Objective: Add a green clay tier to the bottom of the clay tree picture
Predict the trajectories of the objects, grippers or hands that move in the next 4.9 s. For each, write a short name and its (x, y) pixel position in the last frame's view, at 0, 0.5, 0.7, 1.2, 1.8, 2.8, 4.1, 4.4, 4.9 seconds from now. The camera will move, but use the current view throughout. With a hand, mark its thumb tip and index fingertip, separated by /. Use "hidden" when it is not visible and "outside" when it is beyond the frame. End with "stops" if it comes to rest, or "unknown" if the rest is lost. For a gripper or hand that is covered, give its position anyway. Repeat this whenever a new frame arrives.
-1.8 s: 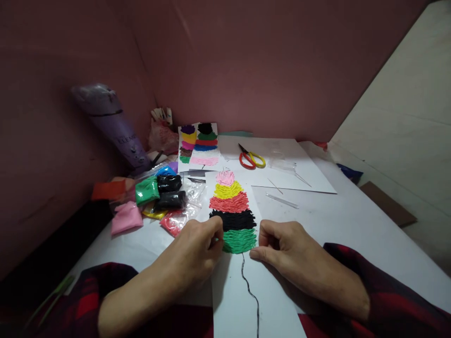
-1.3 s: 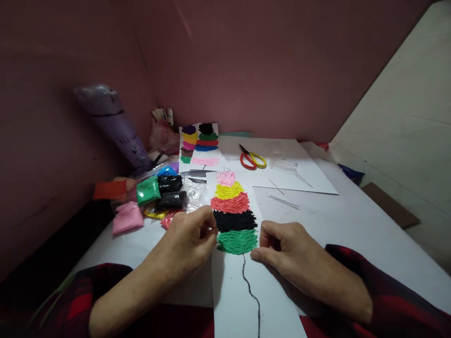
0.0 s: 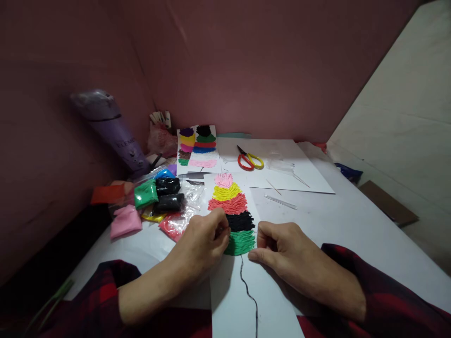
wooden toothpick: hidden hidden hidden (213, 231) hidden hidden (220, 242) stops
left hand: (224, 232)/(224, 236) (214, 232)/(219, 236) (211, 231)/(214, 236) (210, 225)/(209, 231) (209, 231)/(211, 235) (206, 232)/(207, 238) (215, 244)/(216, 250) (213, 243)/(212, 247) (213, 242)/(214, 247)

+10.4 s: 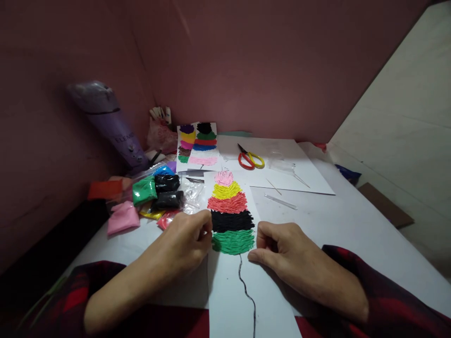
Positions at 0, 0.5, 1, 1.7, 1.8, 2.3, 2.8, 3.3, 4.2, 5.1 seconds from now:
wooden toothpick: (211, 227) (209, 208) (210, 217) (256, 245) (261, 228) (251, 226) (253, 231) (245, 236) (253, 231) (251, 228)
left hand: (206, 235)/(206, 241) (208, 202)/(204, 205) (212, 207)/(210, 213) (255, 258)/(257, 261) (265, 282)/(266, 278) (272, 302)/(271, 288) (270, 301)/(269, 293) (271, 301)/(270, 291) (272, 301)/(270, 285) (273, 301)/(270, 284)
right hand: (253, 252)/(265, 256) (252, 221)/(266, 229) (256, 214)/(269, 224) (262, 241)/(250, 234) (268, 229)/(259, 224) (256, 222)/(253, 218) (259, 227)/(259, 231) (250, 237)/(249, 239) (260, 231)/(260, 232) (257, 228)/(257, 229)

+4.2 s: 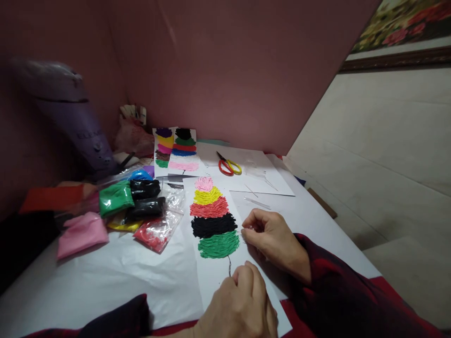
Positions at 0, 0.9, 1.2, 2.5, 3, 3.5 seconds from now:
wooden toothpick: (240, 232) (238, 229) (234, 231) (238, 228) (242, 223) (235, 241)
right hand: (246, 230)/(246, 232) (243, 228)/(244, 229) (237, 230)/(238, 230) (243, 229)/(244, 229) (243, 219)/(248, 221) (240, 246)/(240, 244)

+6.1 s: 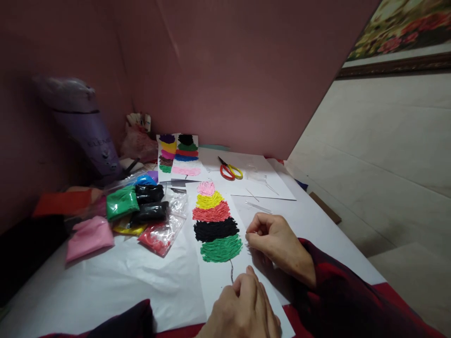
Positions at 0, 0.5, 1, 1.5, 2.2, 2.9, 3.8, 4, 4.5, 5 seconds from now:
wooden toothpick: (245, 238) (236, 247) (240, 244) (241, 235) (236, 241) (239, 238) (202, 239) (202, 239) (208, 237) (208, 237)
left hand: (265, 296)/(257, 292) (262, 300)/(256, 306) unknown
right hand: (251, 239)/(250, 239) (242, 252)/(242, 250) (248, 248)/(246, 248) (244, 231)/(250, 235) (246, 237)/(239, 239) (249, 236)/(249, 243) (239, 278)/(236, 286) stops

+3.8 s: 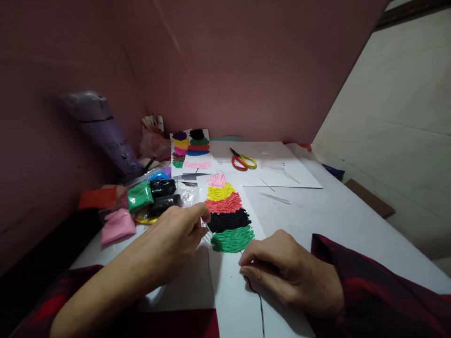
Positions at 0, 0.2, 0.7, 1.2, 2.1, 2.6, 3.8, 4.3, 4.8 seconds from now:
left hand: (205, 225)/(206, 233) (202, 225)/(205, 230) (211, 228)/(212, 232) (209, 229)/(212, 233) (203, 229)/(205, 230) (202, 226)/(203, 229) (203, 230)/(204, 232) (200, 227)/(199, 232) (205, 235)/(203, 242)

